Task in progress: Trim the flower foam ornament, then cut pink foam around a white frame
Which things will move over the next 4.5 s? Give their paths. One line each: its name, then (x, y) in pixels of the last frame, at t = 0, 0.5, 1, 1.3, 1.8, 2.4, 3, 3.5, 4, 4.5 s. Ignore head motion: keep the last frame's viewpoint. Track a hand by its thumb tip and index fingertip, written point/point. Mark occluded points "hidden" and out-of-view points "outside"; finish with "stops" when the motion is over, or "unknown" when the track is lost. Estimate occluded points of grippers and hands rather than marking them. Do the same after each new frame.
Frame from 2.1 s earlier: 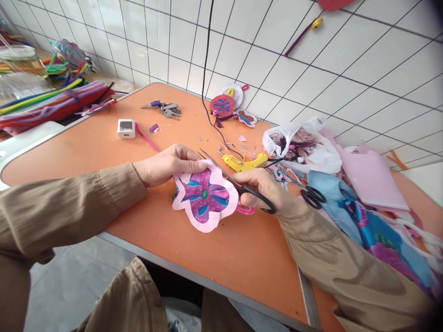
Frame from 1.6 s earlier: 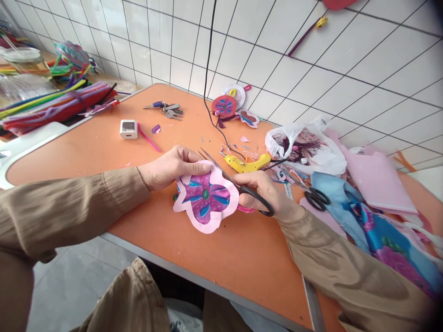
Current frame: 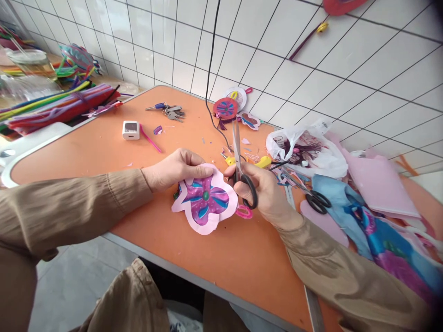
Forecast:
pink foam flower ornament with purple and blue center: (206, 198) (217, 184) (216, 199) (220, 196) (217, 193) (231, 174) (216, 186) (209, 191) (206, 192) (197, 188)
large black-handled scissors: (239, 168) (253, 160) (254, 162) (258, 159) (261, 157) (299, 148) (283, 144) (256, 158) (255, 158) (245, 180)
left hand: (223, 175)/(200, 184) (220, 157)/(202, 173) (219, 183)/(207, 185) (218, 184)/(209, 181) (209, 135)/(206, 166) (206, 130)/(197, 158) (220, 174)/(210, 177) (221, 179)/(209, 177) (220, 186)/(218, 179) (216, 180)/(207, 179)
right hand: (222, 188)/(227, 179) (227, 177)/(235, 171) (225, 182)/(232, 167) (231, 175)/(238, 165) (231, 171)/(241, 163) (257, 154)/(267, 149) (254, 159)/(258, 152) (228, 176)/(237, 162) (226, 177)/(236, 165) (253, 196)/(237, 197)

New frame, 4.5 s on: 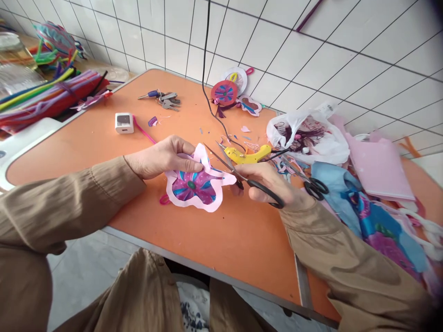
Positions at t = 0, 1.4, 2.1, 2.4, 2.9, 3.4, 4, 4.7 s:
pink foam flower ornament with purple and blue center: (194, 184) (195, 176) (202, 174) (201, 177) (201, 170) (210, 162) (212, 162) (208, 170)
large black-handled scissors: (241, 178) (230, 182) (239, 182) stops
left hand: (212, 176)/(204, 174) (205, 154)/(194, 170) (209, 143)/(190, 165) (212, 138)/(190, 165) (208, 141)/(183, 160) (187, 108)/(195, 147) (212, 142)/(198, 165) (221, 143)/(204, 163)
right hand: (249, 191)/(234, 191) (237, 191)/(222, 182) (218, 167)/(225, 176) (217, 169)/(220, 175) (219, 167)/(221, 175) (225, 154)/(228, 165) (227, 151)/(229, 162) (220, 159)/(221, 160)

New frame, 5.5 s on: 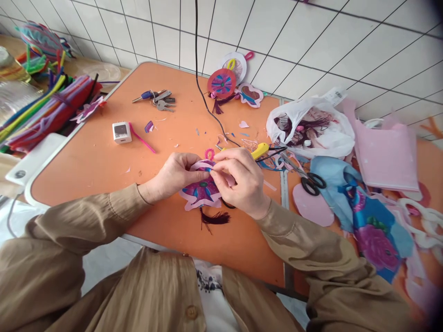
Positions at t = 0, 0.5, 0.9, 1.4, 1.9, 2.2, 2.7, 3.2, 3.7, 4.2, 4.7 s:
pink foam flower ornament with purple and blue center: (202, 184) (203, 185) (201, 184) (201, 187) (202, 178) (205, 181) (211, 176) (218, 172) (218, 166) (214, 161) (206, 153)
left hand: (214, 175)/(204, 175) (213, 177)/(199, 178) (216, 165)/(199, 178) (212, 160)/(202, 174) (199, 139)/(199, 166) (209, 155)/(194, 172) (210, 159)/(195, 175) (208, 159)/(196, 172) (208, 168)/(202, 177) (209, 172)/(209, 179) (203, 162)/(205, 170)
right hand: (214, 168)/(214, 173) (212, 165)/(215, 173) (208, 167)/(214, 167) (207, 172)/(217, 178) (214, 165)/(230, 179) (216, 163)/(225, 177) (225, 153)/(227, 171) (226, 150)/(230, 161) (232, 145)/(231, 156) (228, 155)/(223, 161) (214, 173)/(212, 171)

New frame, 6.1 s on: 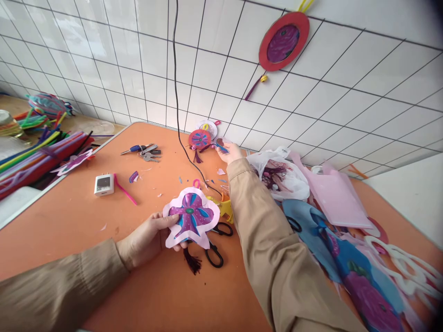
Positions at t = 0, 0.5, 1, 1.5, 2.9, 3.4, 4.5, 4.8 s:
pink foam flower ornament with purple and blue center: (190, 214) (191, 214) (191, 216) (192, 216) (197, 229) (193, 226) (183, 208) (181, 206)
large black-handled scissors: (213, 245) (213, 245) (213, 245) (213, 245) (213, 245) (213, 245) (214, 237) (217, 234)
small pink foam ornament with red heart and blue star: (222, 147) (226, 147) (228, 126) (211, 134) stops
left hand: (184, 215)/(186, 232) (184, 214)/(187, 229) (185, 215)/(187, 234) (185, 216)/(188, 234) (189, 211)/(191, 225) (185, 205)/(187, 217) (181, 211)/(184, 210) (177, 209)/(182, 204)
right hand: (226, 136)/(223, 139) (228, 134)/(226, 137) (225, 128)/(225, 125) (217, 127)/(216, 129) (209, 246)/(209, 240) (200, 252)/(205, 256) (213, 248)/(213, 231) (225, 251)/(221, 241)

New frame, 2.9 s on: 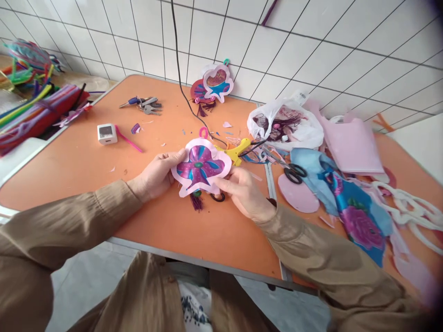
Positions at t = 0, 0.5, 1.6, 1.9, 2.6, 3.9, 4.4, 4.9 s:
pink foam flower ornament with purple and blue center: (199, 166) (195, 164) (186, 150) (183, 149) (181, 142) (180, 137) (180, 139) (178, 141)
large black-handled scissors: (217, 195) (217, 195) (218, 182) (221, 180) (245, 165) (222, 188) (221, 189) (218, 191)
left hand: (191, 150)/(194, 164) (186, 145)/(190, 157) (183, 153)/(186, 152) (179, 151)/(184, 146) (174, 146)/(180, 133) (171, 143)/(177, 115) (171, 143)/(178, 118) (172, 146)/(180, 120)
right hand: (211, 175)/(212, 176) (203, 183)/(207, 190) (216, 189)/(216, 177) (227, 191)/(223, 184) (264, 197)/(225, 182) (233, 212)/(211, 206) (226, 215)/(210, 208) (217, 216)/(209, 208)

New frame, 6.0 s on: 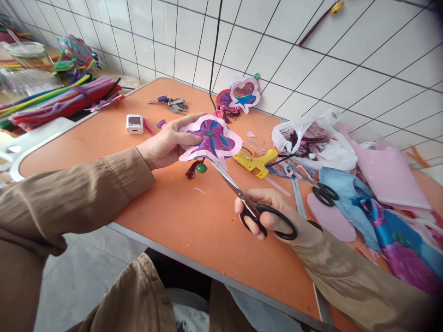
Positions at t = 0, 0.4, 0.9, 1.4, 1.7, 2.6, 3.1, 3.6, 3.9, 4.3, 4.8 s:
left hand: (204, 139)/(212, 117) (204, 141)/(214, 120) (204, 142)/(215, 121) (203, 144)/(215, 125) (203, 145)/(215, 125) (203, 143)/(208, 138) (202, 139)/(207, 133) (204, 144)/(210, 134) (204, 146)/(207, 137) (205, 146)/(211, 136) (206, 148)/(209, 139)
right hand: (261, 221)/(236, 213) (254, 222)/(234, 214) (250, 222)/(235, 216) (243, 226)/(234, 215) (241, 226)/(235, 216) (247, 217)/(240, 211) (263, 225)/(239, 216) (249, 224)/(238, 217) (251, 224)/(240, 220) (250, 226)/(241, 221) (261, 227)/(241, 222)

